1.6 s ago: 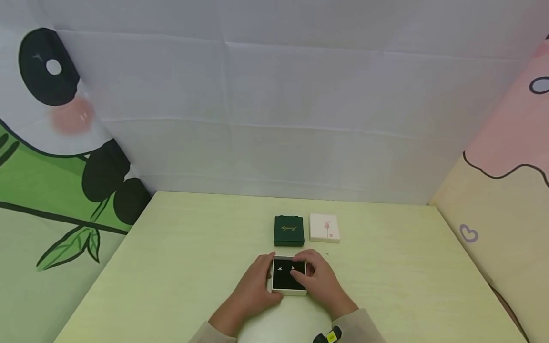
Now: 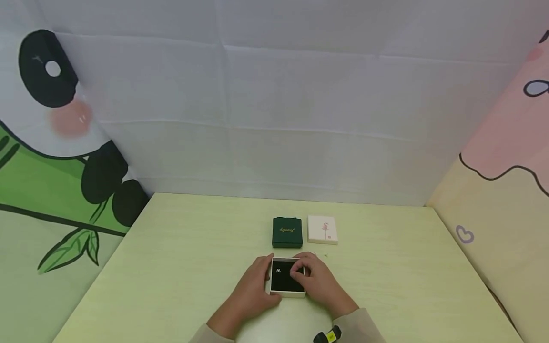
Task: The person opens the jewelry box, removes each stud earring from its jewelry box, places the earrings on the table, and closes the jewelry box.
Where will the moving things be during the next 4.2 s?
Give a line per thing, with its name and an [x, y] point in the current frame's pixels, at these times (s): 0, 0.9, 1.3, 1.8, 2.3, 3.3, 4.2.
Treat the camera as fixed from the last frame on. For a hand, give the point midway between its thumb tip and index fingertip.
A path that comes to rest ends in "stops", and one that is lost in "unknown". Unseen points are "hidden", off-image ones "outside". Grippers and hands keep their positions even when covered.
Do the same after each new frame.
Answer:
small silver stud earring: [291, 272] [294, 271] [303, 264] [328, 253] [330, 256] stops
right hand: [284, 272] [287, 270] [296, 265] [321, 253] [324, 254] [319, 260] [320, 256]

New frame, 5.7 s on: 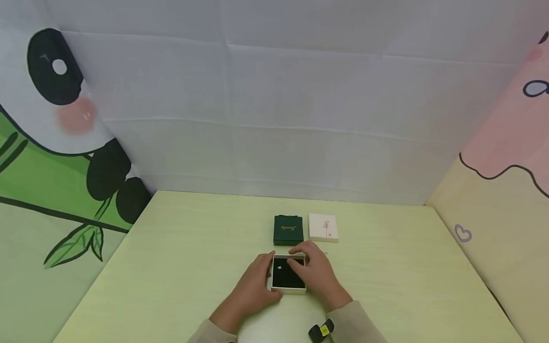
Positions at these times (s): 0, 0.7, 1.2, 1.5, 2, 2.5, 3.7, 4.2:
right hand: [281, 256] [276, 261] [275, 262] [274, 262] [273, 264] [273, 268] [277, 265] [278, 263]

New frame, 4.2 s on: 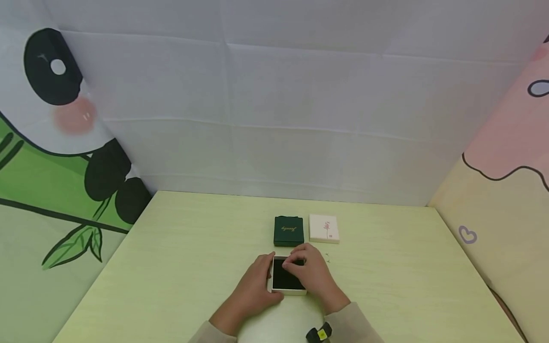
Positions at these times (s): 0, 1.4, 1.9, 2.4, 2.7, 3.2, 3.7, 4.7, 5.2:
small silver stud earring: [283, 264] [308, 251] [314, 250] [320, 244] [319, 242] [320, 241] [320, 243] stops
left hand: [270, 271] [270, 271] [270, 271] [273, 266] [276, 261] [277, 259] [278, 259] [277, 260] [273, 267]
right hand: [277, 265] [300, 252] [307, 250] [313, 244] [313, 243] [314, 242] [314, 244] [314, 242] [313, 246]

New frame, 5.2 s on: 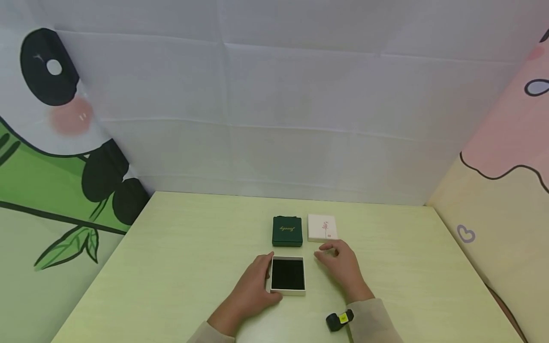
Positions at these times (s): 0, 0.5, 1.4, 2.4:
white jewelry box lid with pink flower print: [323, 228] [323, 228] [323, 228] [321, 216]
right hand: [311, 251] [318, 242] [315, 219] [306, 217]

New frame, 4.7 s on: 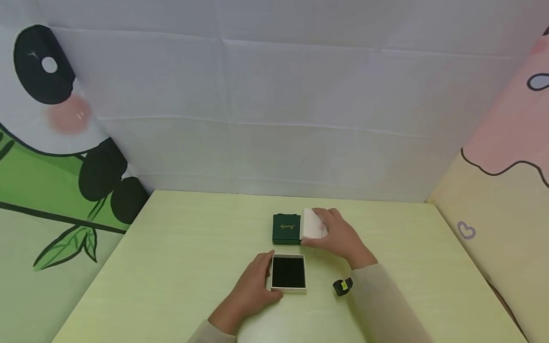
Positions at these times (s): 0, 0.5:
white jewelry box lid with pink flower print: [316, 224] [304, 240]
right hand: [299, 226] [290, 240]

